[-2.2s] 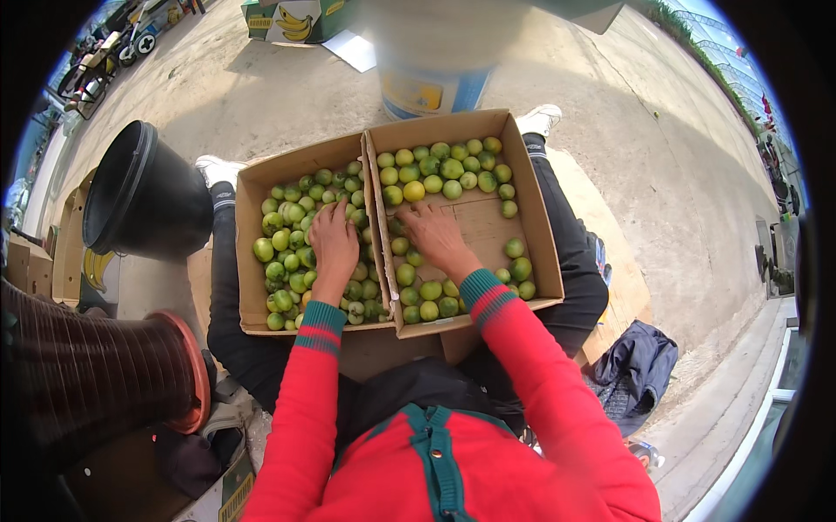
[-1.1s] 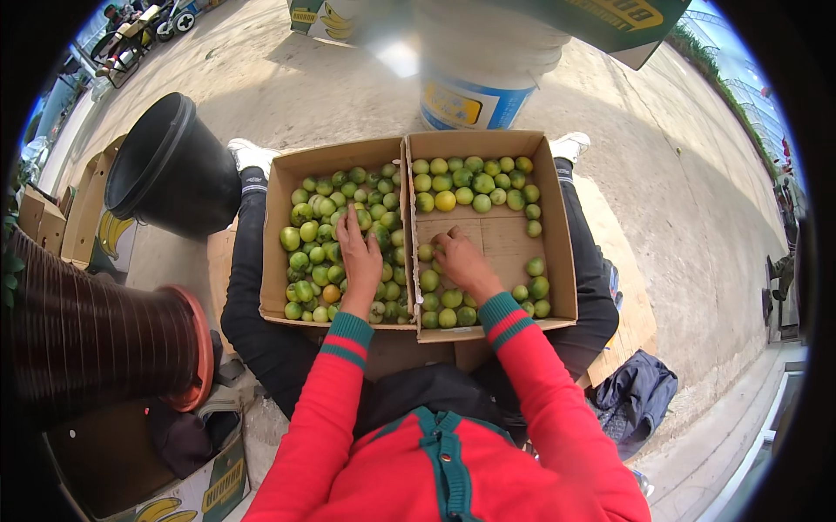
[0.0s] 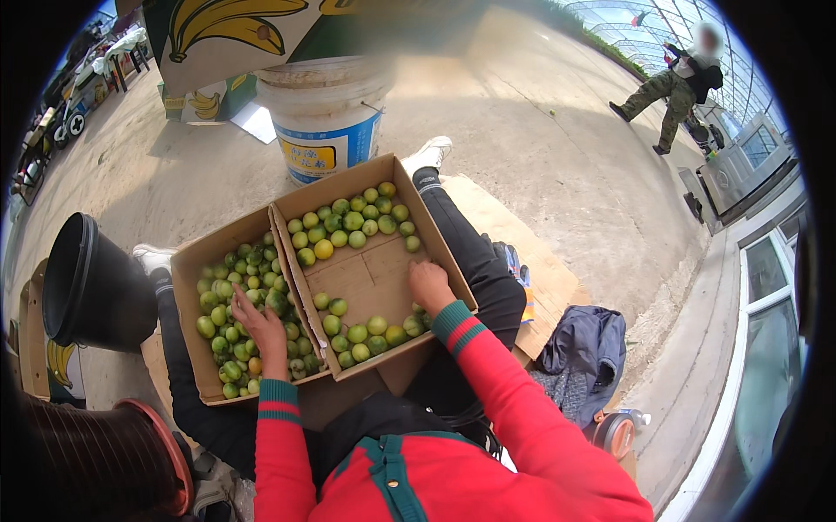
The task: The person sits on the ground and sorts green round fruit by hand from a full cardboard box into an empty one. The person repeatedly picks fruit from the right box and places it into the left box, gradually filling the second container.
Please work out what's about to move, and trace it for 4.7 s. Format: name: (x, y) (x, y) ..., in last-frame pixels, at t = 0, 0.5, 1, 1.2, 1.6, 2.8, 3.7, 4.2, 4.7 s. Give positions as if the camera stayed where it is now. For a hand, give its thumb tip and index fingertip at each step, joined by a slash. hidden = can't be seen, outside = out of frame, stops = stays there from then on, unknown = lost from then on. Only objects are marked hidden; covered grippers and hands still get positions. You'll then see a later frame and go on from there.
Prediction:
green round fruit: (374, 286) (323, 296) (242, 300) hidden hidden hidden hidden hidden hidden
striped green round fruit: (434, 294) (434, 294) (413, 287) (404, 284) (389, 279) hidden hidden hidden hidden
green round fruit: hidden hidden hidden hidden hidden (379, 323) (369, 298) (367, 299) (362, 289)
left hand: (264, 306)/(235, 283) (320, 312)/(298, 279) (252, 300)/(232, 287) (258, 302)/(232, 286) (302, 302)/(272, 275) (279, 273)/(269, 248) (283, 300)/(270, 280) (287, 300)/(273, 279) (297, 299)/(277, 278)
right hand: (414, 274)/(415, 269) (317, 298)/(328, 273) (420, 281)/(422, 284) (424, 293)/(425, 294) (389, 286)/(388, 260) (379, 330)/(372, 317) (367, 306)/(365, 289) (365, 305)/(364, 289) (358, 293)/(362, 267)

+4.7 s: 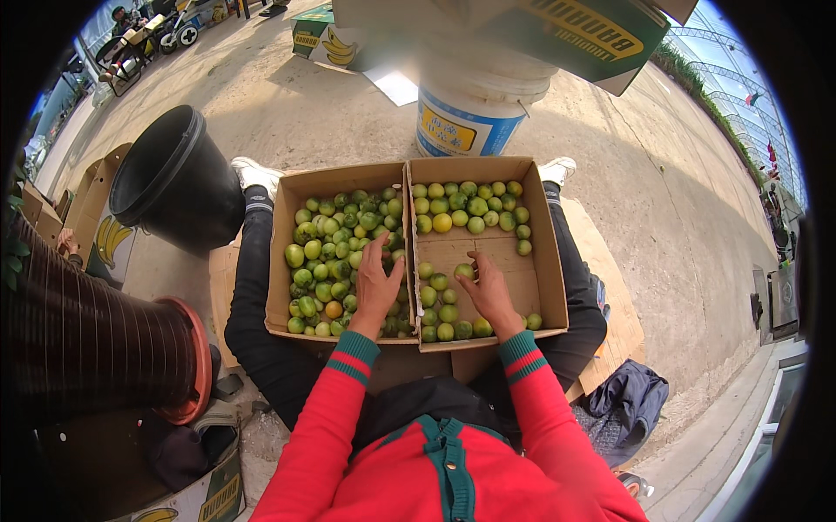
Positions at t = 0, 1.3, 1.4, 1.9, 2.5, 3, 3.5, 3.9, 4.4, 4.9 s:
left hand: (400, 260)/(387, 234) (408, 262)/(393, 233) (408, 262)/(393, 233) (408, 262)/(393, 234) (407, 262)/(394, 234) (408, 262)/(394, 234) (408, 262)/(393, 234) (408, 262)/(394, 235) (409, 262)/(394, 235) (437, 280)/(440, 244)

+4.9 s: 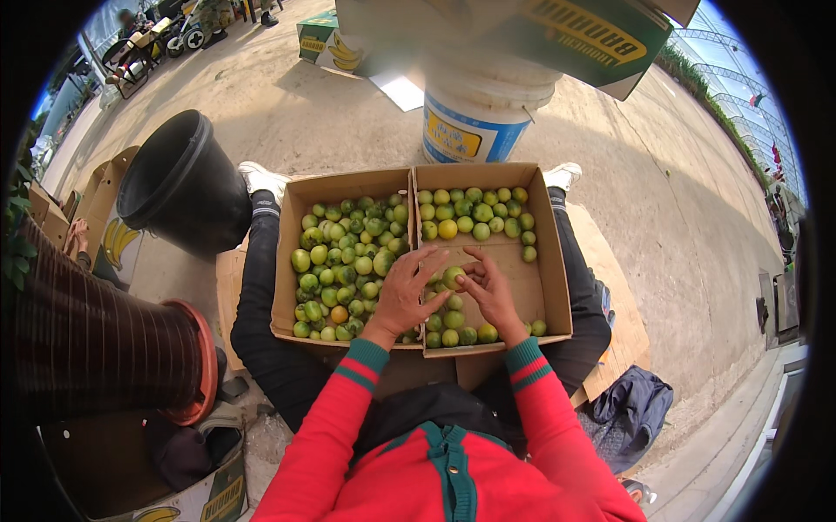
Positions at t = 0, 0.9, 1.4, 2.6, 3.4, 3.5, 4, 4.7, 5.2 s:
green round fruit: (453, 277) (388, 201) hidden hidden hidden hidden hidden hidden hidden
green round fruit: (441, 288) (441, 288) (442, 288) (364, 242) hidden hidden hidden hidden hidden
light green round fruit: hidden hidden hidden (442, 283) (403, 255) (372, 247) hidden hidden hidden
pale green round fruit: (430, 276) (430, 276) (430, 276) (430, 276) (430, 276) (430, 276) (443, 261) (346, 254) hidden
green round fruit: (432, 302) (432, 302) (432, 302) (432, 302) (432, 302) (432, 302) (432, 302) (430, 301) (439, 265)
left hand: (442, 287)/(444, 251) (387, 205)/(376, 196) (384, 245)/(378, 227) (366, 244)/(358, 235) (411, 264)/(402, 233) (389, 252)/(370, 227) (395, 256)/(374, 228) (364, 251)/(347, 235) (415, 275)/(403, 239)
right hand: (460, 277)/(466, 250) (449, 283)/(452, 262) (447, 309)/(449, 288) (444, 292)/(443, 273) (429, 254)/(423, 255) (436, 257)/(435, 256) (440, 260)/(443, 256) (434, 308)/(429, 288) (440, 266)/(448, 243)

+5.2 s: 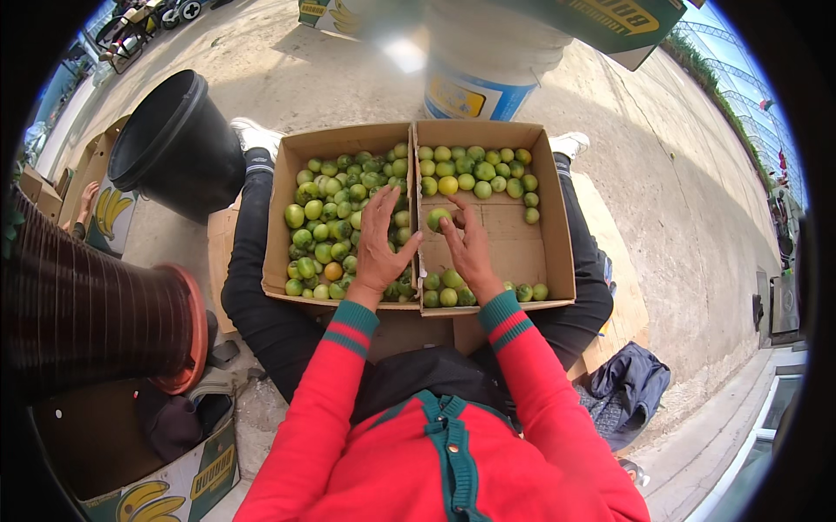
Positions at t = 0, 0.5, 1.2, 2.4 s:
green round fruit: (439, 219) (355, 220) hidden hidden
light green round fruit: (431, 281) (436, 264) (439, 219) hidden
green round fruit: (453, 278) (453, 278) (453, 278) (423, 243)
left hand: (413, 230)/(401, 190) (366, 212)/(358, 204) (408, 231)/(400, 205) (433, 249)/(431, 217)
right hand: (440, 221)/(448, 198) (426, 268)/(430, 252) (436, 226)/(443, 224) (429, 230)/(427, 210)

